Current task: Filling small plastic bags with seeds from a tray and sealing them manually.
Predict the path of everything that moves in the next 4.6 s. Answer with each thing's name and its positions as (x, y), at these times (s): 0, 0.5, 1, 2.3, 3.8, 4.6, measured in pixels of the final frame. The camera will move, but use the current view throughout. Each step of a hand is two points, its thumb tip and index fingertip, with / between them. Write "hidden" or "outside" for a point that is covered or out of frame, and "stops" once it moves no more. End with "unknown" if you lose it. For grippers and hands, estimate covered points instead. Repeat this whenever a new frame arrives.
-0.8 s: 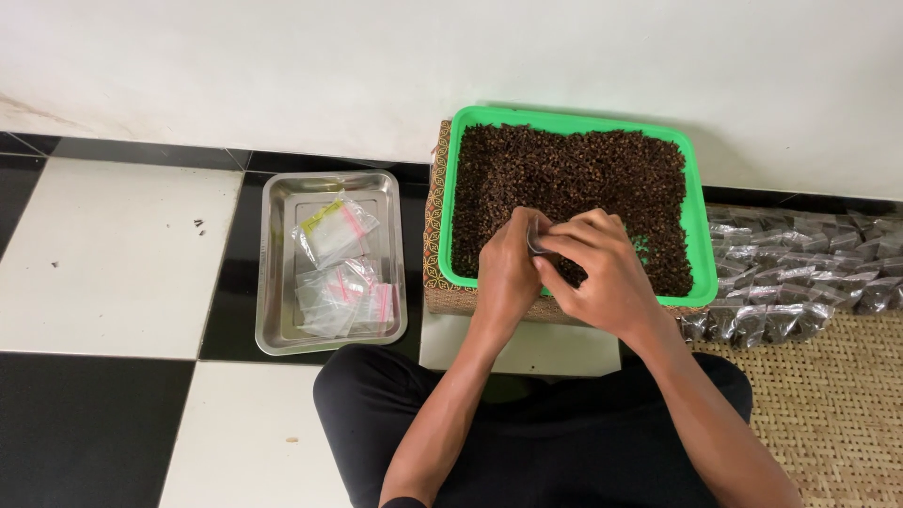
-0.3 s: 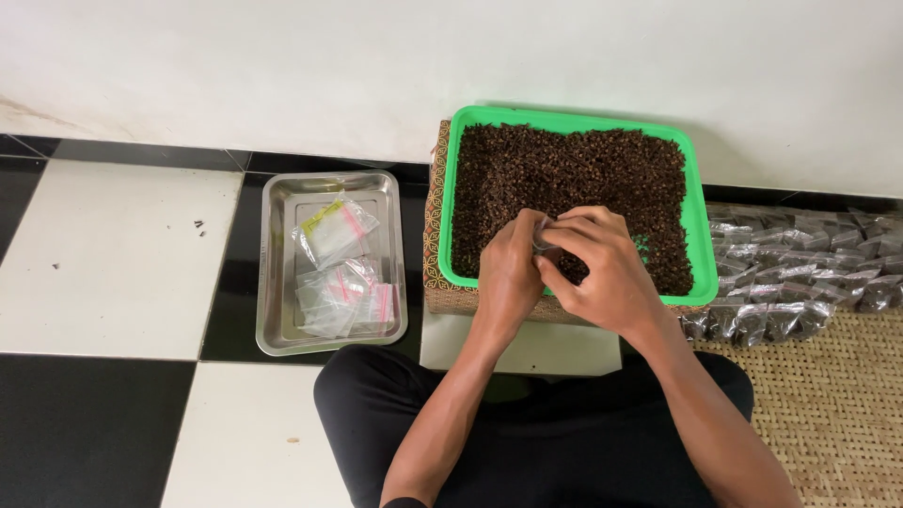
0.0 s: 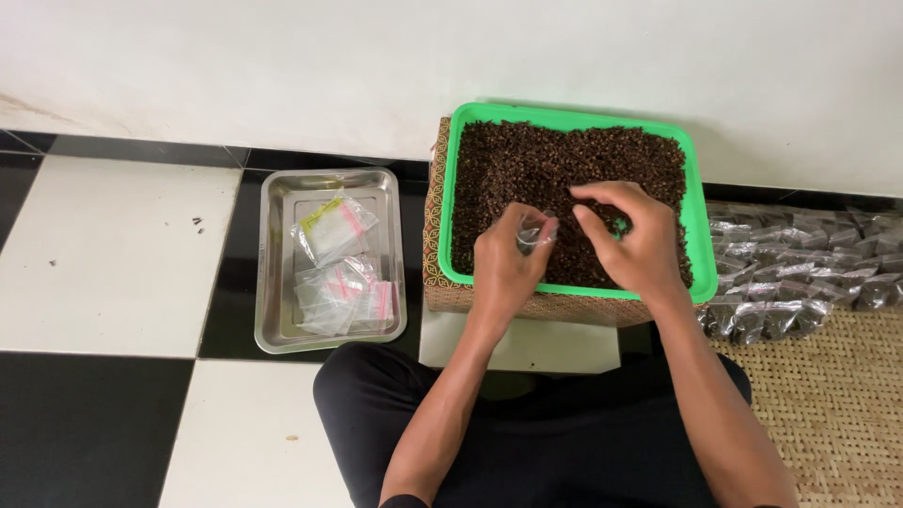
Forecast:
small clear plastic zip bag: (532, 234) (531, 232) (550, 207) (549, 213) (544, 212) (546, 202)
handful of dark brown seeds: hidden hidden hidden (581, 172) (544, 217) hidden
left hand: (557, 226)/(545, 225) (564, 225)/(544, 224) (592, 207)/(556, 198) (563, 215)/(536, 214) (564, 217)/(539, 212) (552, 215)/(532, 210)
right hand: (576, 208)/(572, 194) (531, 245)/(532, 226) (551, 217)/(554, 228) (606, 123)/(593, 150) (612, 141)/(566, 166) (550, 222)/(551, 222)

